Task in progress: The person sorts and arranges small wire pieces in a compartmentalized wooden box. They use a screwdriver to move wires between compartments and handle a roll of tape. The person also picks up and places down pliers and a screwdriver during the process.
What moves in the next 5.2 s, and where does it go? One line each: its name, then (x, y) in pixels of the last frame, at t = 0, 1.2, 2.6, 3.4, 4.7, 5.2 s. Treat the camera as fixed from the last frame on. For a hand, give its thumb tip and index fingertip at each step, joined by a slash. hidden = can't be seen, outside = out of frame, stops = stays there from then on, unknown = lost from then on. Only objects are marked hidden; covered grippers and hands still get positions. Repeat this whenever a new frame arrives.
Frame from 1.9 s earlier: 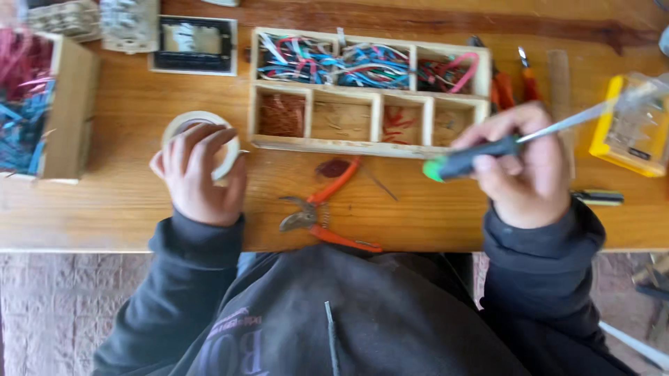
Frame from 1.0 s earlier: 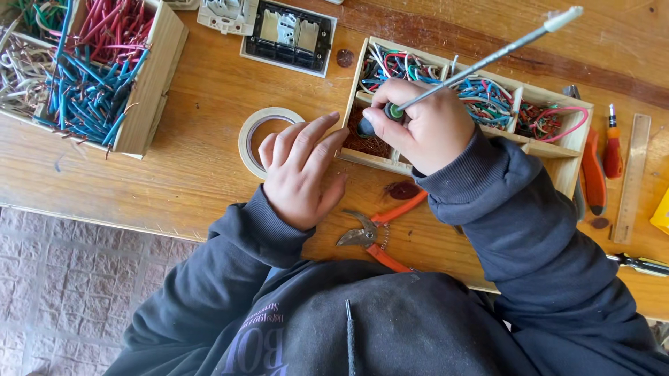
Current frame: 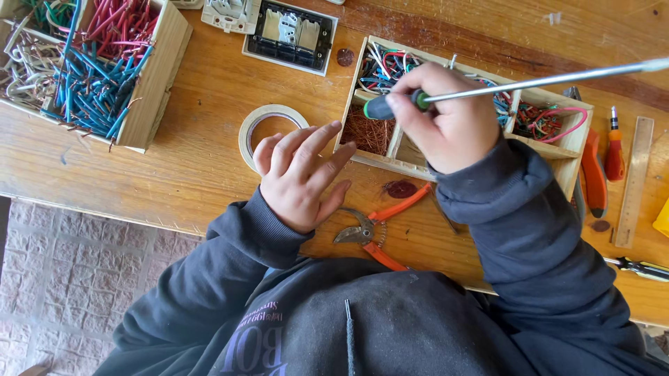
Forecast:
long screwdriver with green and black handle: (460, 95) (358, 139) (557, 136) (555, 178) (576, 209) (576, 209)
left hand: (349, 179)/(352, 146) (338, 163)/(346, 142) (346, 148)/(339, 136) (340, 161)/(339, 155) outside/(401, 0) outside
right hand: (393, 93)/(398, 98) (392, 168)/(373, 133) (508, 150)/(500, 142) (539, 199)/(570, 166) (387, 215)/(398, 194) (292, 360)/(303, 325)

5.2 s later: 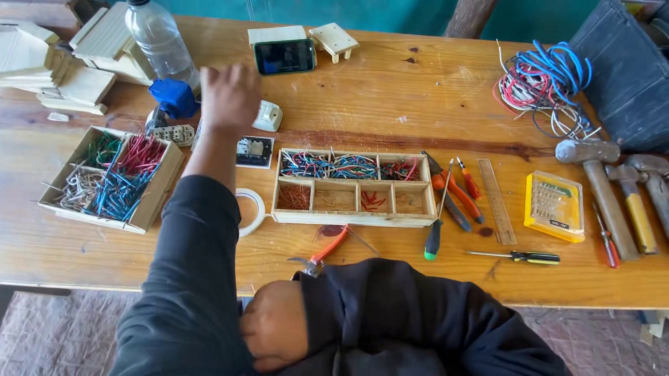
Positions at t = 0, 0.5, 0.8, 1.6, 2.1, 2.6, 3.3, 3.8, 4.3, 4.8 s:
thin metal tweezers: (363, 241) (363, 241) (363, 241) (374, 233) (373, 231) (369, 148) (362, 155) (362, 156) (364, 157) (370, 153)
orange-handled pruning shears: (317, 264) (317, 264) (317, 264) (325, 252) (327, 239) stops
left hand: (248, 85)/(249, 82) (450, 219)/(434, 214) (414, 297)/(407, 295) (317, 265)/(334, 246) (315, 246)/(328, 247) (315, 210)/(312, 198) (319, 211)/(316, 208) (323, 209)/(318, 203) (322, 210)/(318, 204) (317, 193)/(318, 173)
right hand: (252, 367)/(261, 340) (358, 68)/(363, 77) (423, 63)/(417, 69) (374, 235)/(375, 235) (371, 228)/(368, 213) (373, 145)/(371, 145) (368, 152)/(366, 153) (367, 153)/(365, 154) (370, 155)/(368, 156) (375, 151)/(370, 150)

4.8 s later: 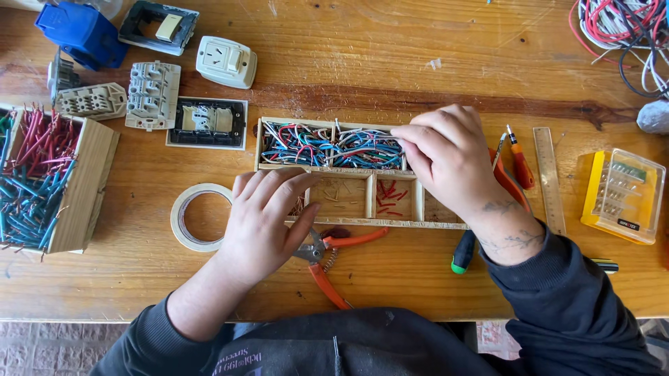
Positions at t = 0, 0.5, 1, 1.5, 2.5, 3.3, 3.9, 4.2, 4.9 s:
thin metal tweezers: (395, 138) (383, 225) (383, 225) (387, 227) (381, 232) (379, 245) (389, 243) (389, 234) (426, 197)
left hand: (316, 204)/(317, 177) (359, 221)/(356, 217) (368, 221)/(358, 222) (366, 218)/(351, 220) (370, 232)/(367, 223) (369, 243)/(368, 241) (362, 241)/(364, 241) (360, 240)/(358, 224) (294, 198)/(293, 187)
right hand: (403, 135)/(396, 133) (394, 220)/(388, 219) (392, 225)/(386, 226) (396, 220)/(390, 220) (392, 226)/(385, 222) (388, 234)/(381, 231) (398, 247)/(397, 221) (393, 237)/(391, 228) (416, 191)/(414, 191)

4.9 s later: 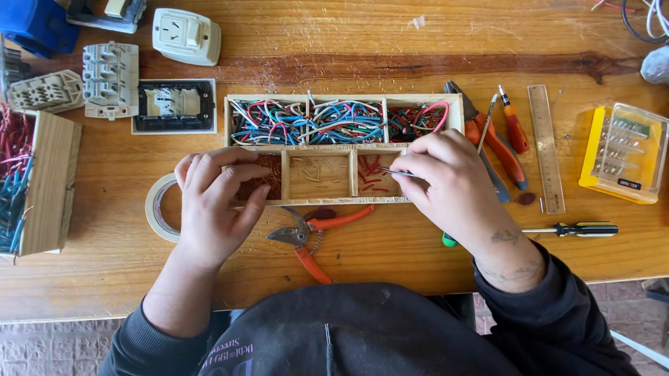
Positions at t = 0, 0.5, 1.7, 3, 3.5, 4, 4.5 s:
thin metal tweezers: (408, 173) (463, 170) (454, 167) (459, 169) (306, 178) (336, 161) (437, 170)
left hand: (268, 184)/(266, 172) (271, 182)/(274, 175) (270, 180)/(274, 175) (255, 179)/(256, 167) (183, 173)/(207, 163) (188, 169)/(212, 165) (206, 197)/(204, 182)
right hand: (400, 167)/(398, 167) (460, 169)/(462, 169) (440, 166)/(445, 163) (464, 163)/(467, 172) (311, 173)/(314, 182) (353, 158)/(348, 160) (441, 168)/(444, 172)

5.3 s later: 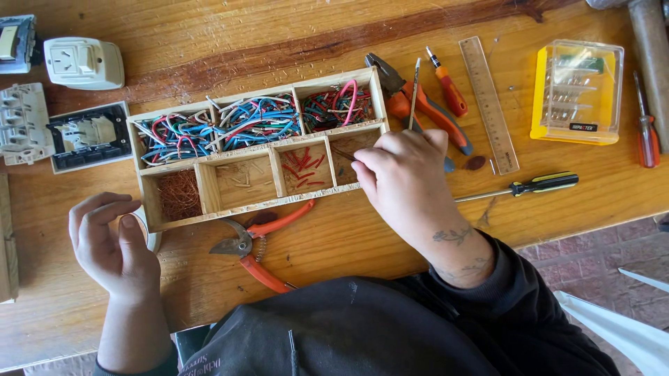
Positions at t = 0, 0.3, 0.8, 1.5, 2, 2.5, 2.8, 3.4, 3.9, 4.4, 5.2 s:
thin metal tweezers: (351, 158) (349, 158) (363, 155) (321, 163) (187, 187) (236, 168) (362, 142) (363, 148) stops
left hand: (123, 217)/(135, 203) (122, 213)/(134, 203) (120, 213)/(134, 203) (126, 220)/(140, 210) (156, 226)/(145, 226) (167, 226)/(157, 220) (167, 222)/(159, 210) (176, 223)/(160, 203) (176, 224)/(161, 207) stops
right hand: (357, 159)/(360, 166) (359, 158)/(364, 170) (366, 155)/(367, 162) (321, 158)/(325, 166) (197, 185)/(193, 186) (248, 164)/(242, 162) (371, 139)/(371, 138) (367, 145)/(370, 149) (375, 151)/(376, 155) (374, 147)/(379, 150) (371, 139)/(371, 146)

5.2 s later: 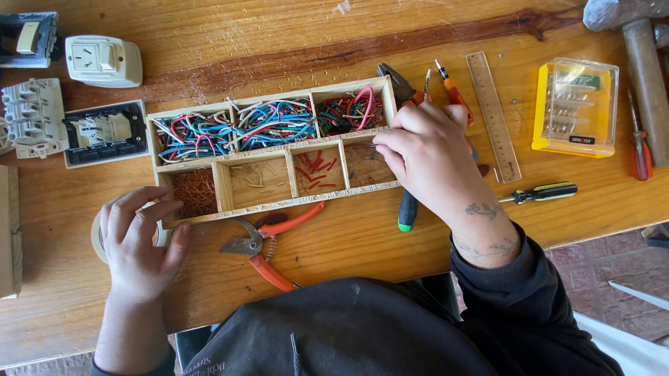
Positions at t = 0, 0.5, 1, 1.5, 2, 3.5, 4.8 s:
right hand: (380, 143)/(380, 149) (386, 154)/(393, 164) (379, 146)/(381, 158) (381, 140)/(383, 154) (369, 145)/(383, 158) (365, 138)/(382, 147) (379, 149)/(386, 153)

